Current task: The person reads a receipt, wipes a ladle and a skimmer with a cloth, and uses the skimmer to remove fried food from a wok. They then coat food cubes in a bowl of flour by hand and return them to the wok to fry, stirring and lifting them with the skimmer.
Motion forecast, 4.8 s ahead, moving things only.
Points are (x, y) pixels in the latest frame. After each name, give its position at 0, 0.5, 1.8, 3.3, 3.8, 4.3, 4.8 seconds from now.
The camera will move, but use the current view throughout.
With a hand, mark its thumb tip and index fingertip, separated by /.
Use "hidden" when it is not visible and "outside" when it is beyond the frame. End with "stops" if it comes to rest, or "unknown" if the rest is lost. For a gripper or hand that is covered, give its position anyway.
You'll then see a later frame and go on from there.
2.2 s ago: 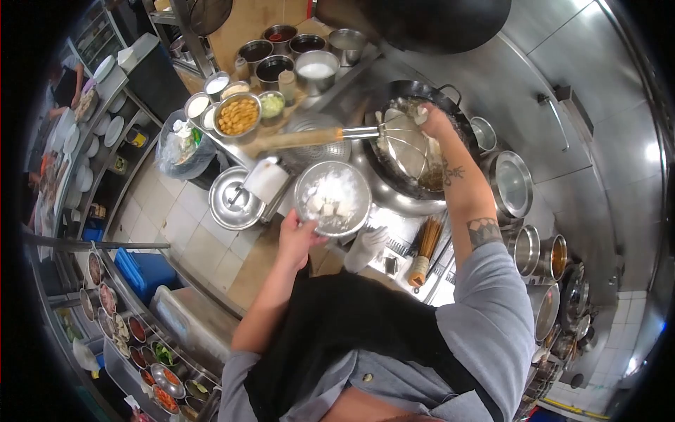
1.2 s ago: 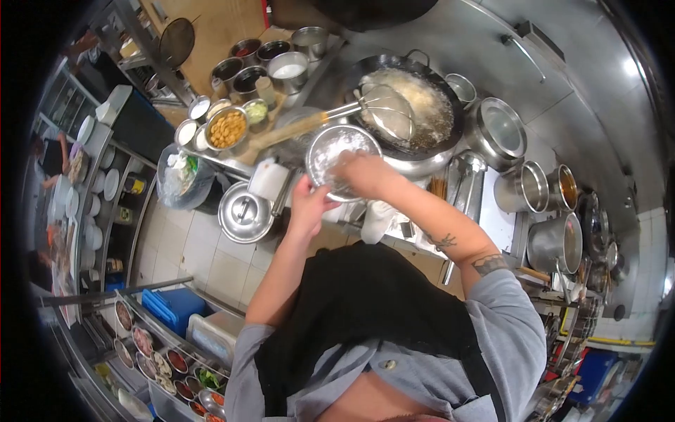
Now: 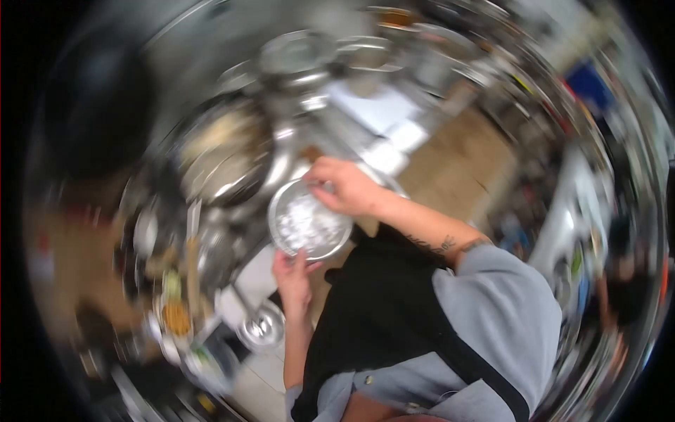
steel bowl of flour: (310, 218) (478, 203) (569, 233) stops
white wiping cloth: hidden hidden (336, 245) (337, 275) (337, 253) (323, 251) (328, 257)
left hand: (303, 249)/(294, 239) (469, 209)/(463, 207) (375, 238)/(370, 239) (335, 274)/(343, 268) (337, 261)/(345, 253) (333, 263)/(340, 258) (340, 266)/(337, 254)
right hand: (316, 190)/(308, 180) (541, 211)/(542, 206) (565, 227)/(565, 221) (347, 272)/(342, 266) (345, 268)/(343, 266) (340, 263)/(335, 259) (351, 257)/(349, 250)

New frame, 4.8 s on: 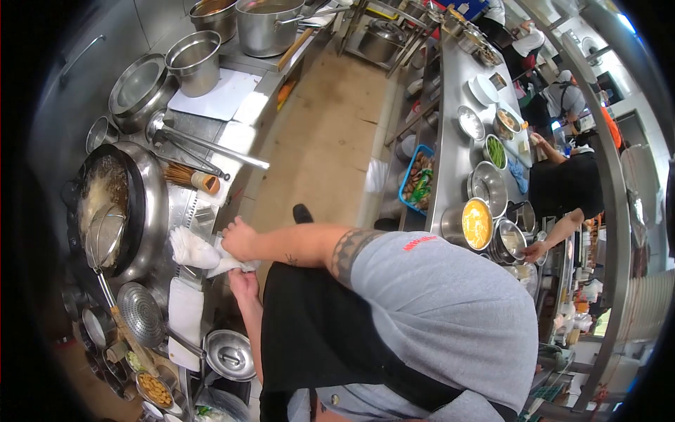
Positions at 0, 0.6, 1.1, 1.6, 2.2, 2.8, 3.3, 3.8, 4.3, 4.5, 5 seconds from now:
white wiping cloth: (227, 261) (223, 261) (220, 261) (220, 261) (220, 261) (220, 261) (221, 254) (237, 267) stops
left hand: (239, 263)/(233, 254) (265, 320)/(267, 320) (200, 342)/(197, 341) (144, 350)/(131, 348) (148, 347)/(134, 347) (181, 307)/(179, 306) (208, 278)/(211, 274) (229, 269)/(233, 262) (240, 276)/(235, 268) (237, 276)/(230, 271) (232, 273)/(237, 270)
right hand: (238, 250)/(235, 245) (312, 216)/(319, 210) (338, 214)/(340, 215) (314, 185)/(316, 185) (305, 182)/(307, 182) (319, 191)/(321, 191) (337, 199)/(341, 199) (274, 230)/(272, 225) (237, 265)/(232, 257) (230, 265)/(230, 263) (228, 265)/(227, 263)

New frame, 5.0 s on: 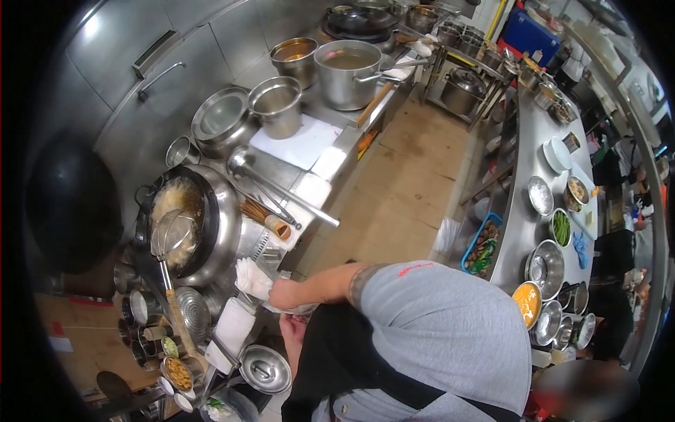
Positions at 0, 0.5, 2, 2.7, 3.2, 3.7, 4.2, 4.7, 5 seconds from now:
left hand: (286, 308)/(291, 308) (287, 307)/(288, 306) (332, 373)/(337, 373) (296, 376)/(296, 378) (341, 400)/(349, 401) (326, 401)/(330, 401) outside/(211, 421) (97, 385)/(98, 387) unknown
right hand: (284, 303)/(283, 300) (283, 301)/(282, 299) (377, 248)/(381, 247) (312, 251)/(308, 241) (315, 249)/(312, 239) (314, 250)/(312, 240) (345, 264)/(345, 263) (338, 293)/(342, 289) (345, 306)/(351, 296)

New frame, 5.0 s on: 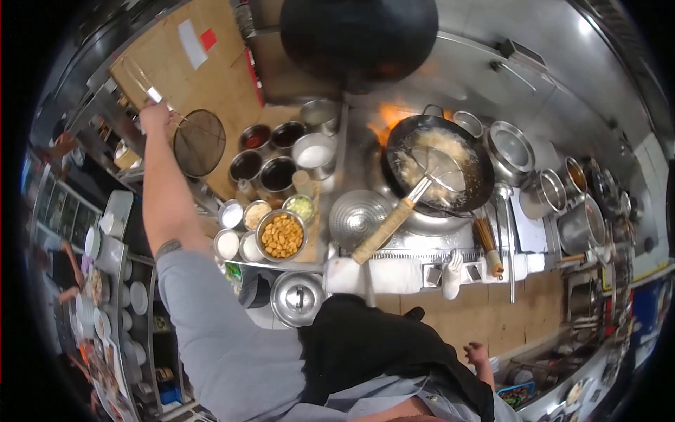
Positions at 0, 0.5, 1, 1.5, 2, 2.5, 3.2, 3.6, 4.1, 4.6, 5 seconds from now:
wire spider strainer with wooden handle: (418, 191) (418, 191) (418, 191) (409, 191) (404, 203) (405, 204) (410, 205) (412, 207) (415, 203) (419, 207) (419, 207)
fine mesh skimmer: (196, 141) (365, 135) (470, 174) (490, 135) (498, 130) (462, 153) (467, 131) (448, 144) (499, 161) (464, 163) (471, 144)
left hand: (165, 98)/(164, 102) (413, 222)/(417, 222) (488, 237)/(497, 227) (386, 247)/(385, 220) (378, 260)/(377, 234) (380, 262)/(376, 237) (384, 264)/(379, 238) (386, 267)/(383, 241) (387, 262)/(383, 236) (392, 268)/(388, 241) (393, 267)/(388, 241)
right hand: (463, 348)/(467, 345) (493, 259)/(452, 270) (517, 261)/(505, 256) (521, 208)/(518, 193) (515, 198)/(513, 187) (497, 197)/(491, 193) (507, 188)/(502, 176) (499, 194)/(494, 180) (529, 205)/(524, 197) (492, 193)/(486, 189) (506, 190)/(500, 188)

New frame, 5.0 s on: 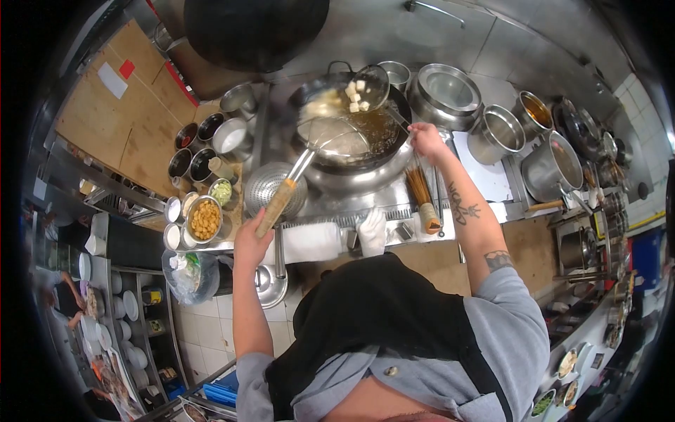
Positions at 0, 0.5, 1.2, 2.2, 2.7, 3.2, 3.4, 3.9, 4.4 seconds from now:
fine mesh skimmer: (368, 90) (337, 77) (331, 109) (390, 78) (372, 104) (366, 79) (370, 77) (421, 17) (432, 19)
left hand: (271, 233)/(263, 208) (280, 226)/(271, 204) (275, 235)/(267, 213) (275, 233)/(262, 210) (268, 239)/(252, 217) (265, 245)/(249, 226) (264, 245)/(249, 227) (251, 262)/(240, 249) (257, 273)/(247, 261)
right hand: (413, 131)/(408, 130) (404, 114)/(397, 104) (398, 119)/(390, 112) (442, 133)/(440, 127) (411, 146)/(404, 142) (413, 125)/(409, 119) (422, 128)/(419, 118) (445, 101)/(448, 81) (449, 100)/(451, 82)

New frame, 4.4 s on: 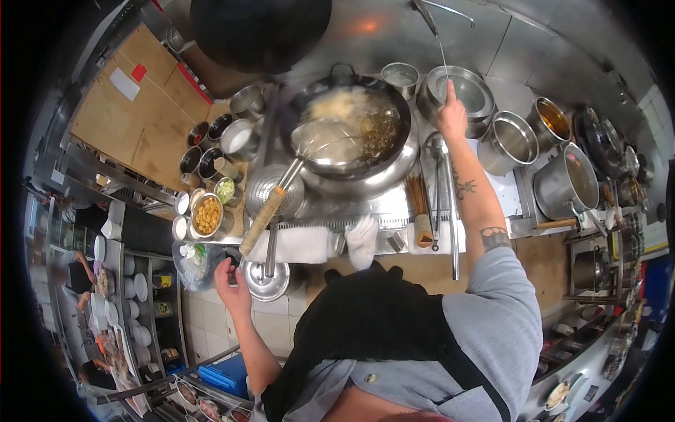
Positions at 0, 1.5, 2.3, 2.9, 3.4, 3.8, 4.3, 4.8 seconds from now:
fine mesh skimmer: (426, 18) (465, 125) (463, 121) (314, 94) (351, 106) (345, 96) (323, 99) (362, 89)
left hand: (238, 272)/(230, 260) (300, 248)/(299, 235) (308, 252)/(309, 241) (257, 237)/(243, 216) (266, 247)/(258, 234) (284, 254)/(281, 241) (292, 262)/(289, 249) (264, 238)/(253, 220)
right hand: (446, 106)/(450, 86) (471, 193)/(464, 187) (447, 202)/(439, 193) (386, 172)/(382, 157) (381, 145)/(382, 135) (379, 151)/(381, 141) (371, 151)/(370, 140) (399, 158)/(402, 146)

